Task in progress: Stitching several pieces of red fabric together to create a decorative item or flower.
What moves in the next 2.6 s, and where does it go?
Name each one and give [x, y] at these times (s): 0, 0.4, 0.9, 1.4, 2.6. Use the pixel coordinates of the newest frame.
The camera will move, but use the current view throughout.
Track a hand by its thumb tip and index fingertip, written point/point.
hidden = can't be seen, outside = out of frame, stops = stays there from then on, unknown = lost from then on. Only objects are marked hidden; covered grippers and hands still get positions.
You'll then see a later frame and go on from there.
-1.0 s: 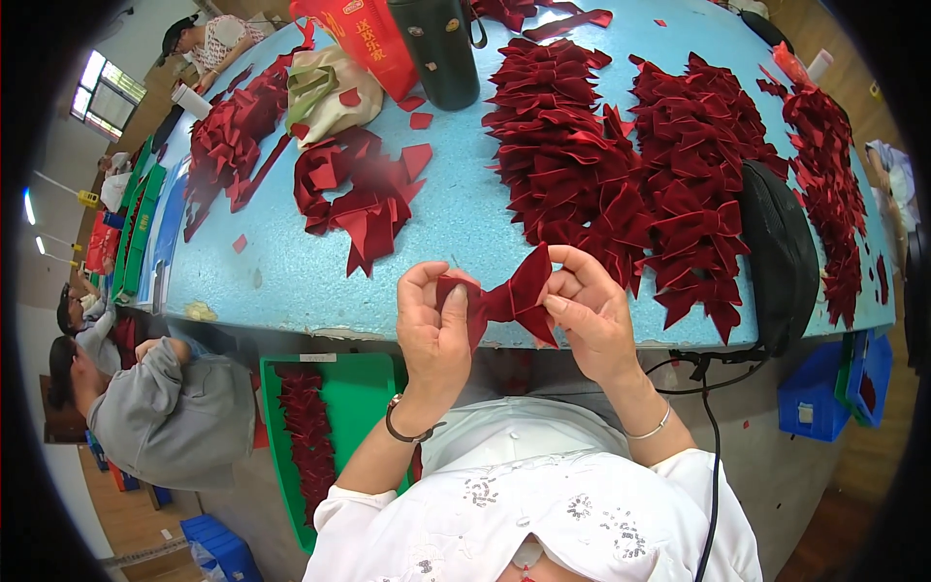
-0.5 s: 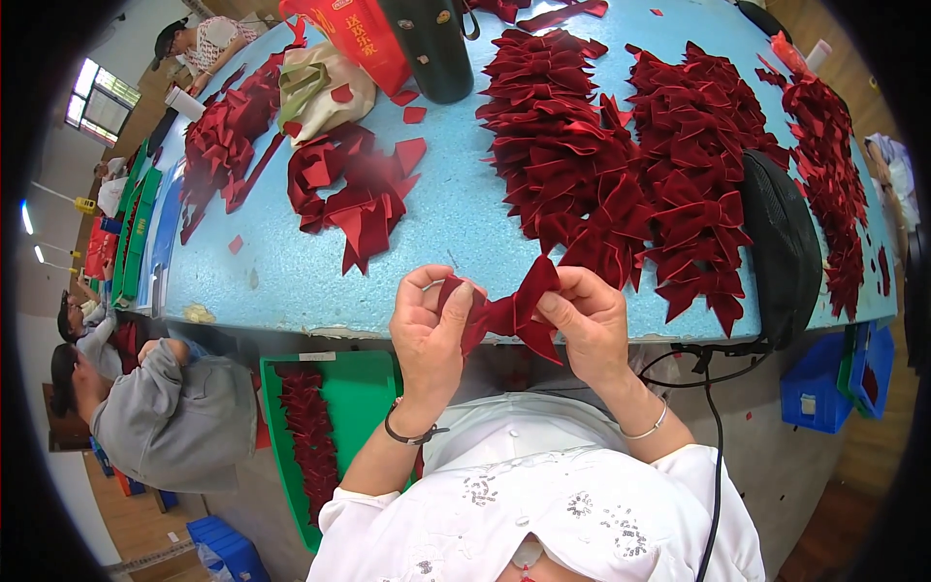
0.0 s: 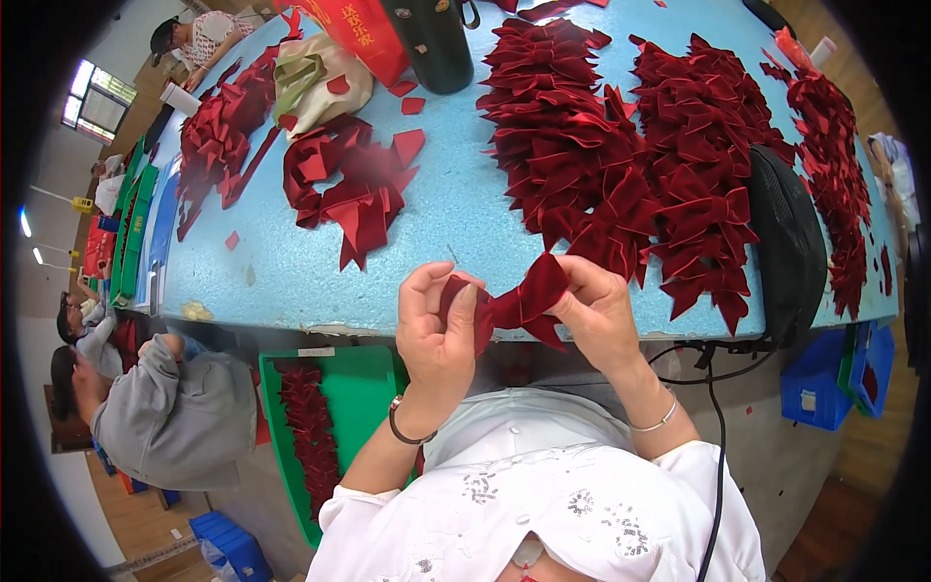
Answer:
dark red velvet bow: [508, 308] [530, 309] [542, 307] [537, 314] [522, 321]
left hand: [467, 288]/[450, 265] [489, 302]/[465, 256] [496, 320]/[480, 269] [507, 325]/[492, 276] [496, 317]/[485, 292]
right hand: [544, 288]/[534, 271] [555, 276]/[546, 269] [571, 272]/[561, 261] [565, 279]/[559, 264] [547, 283]/[538, 270]

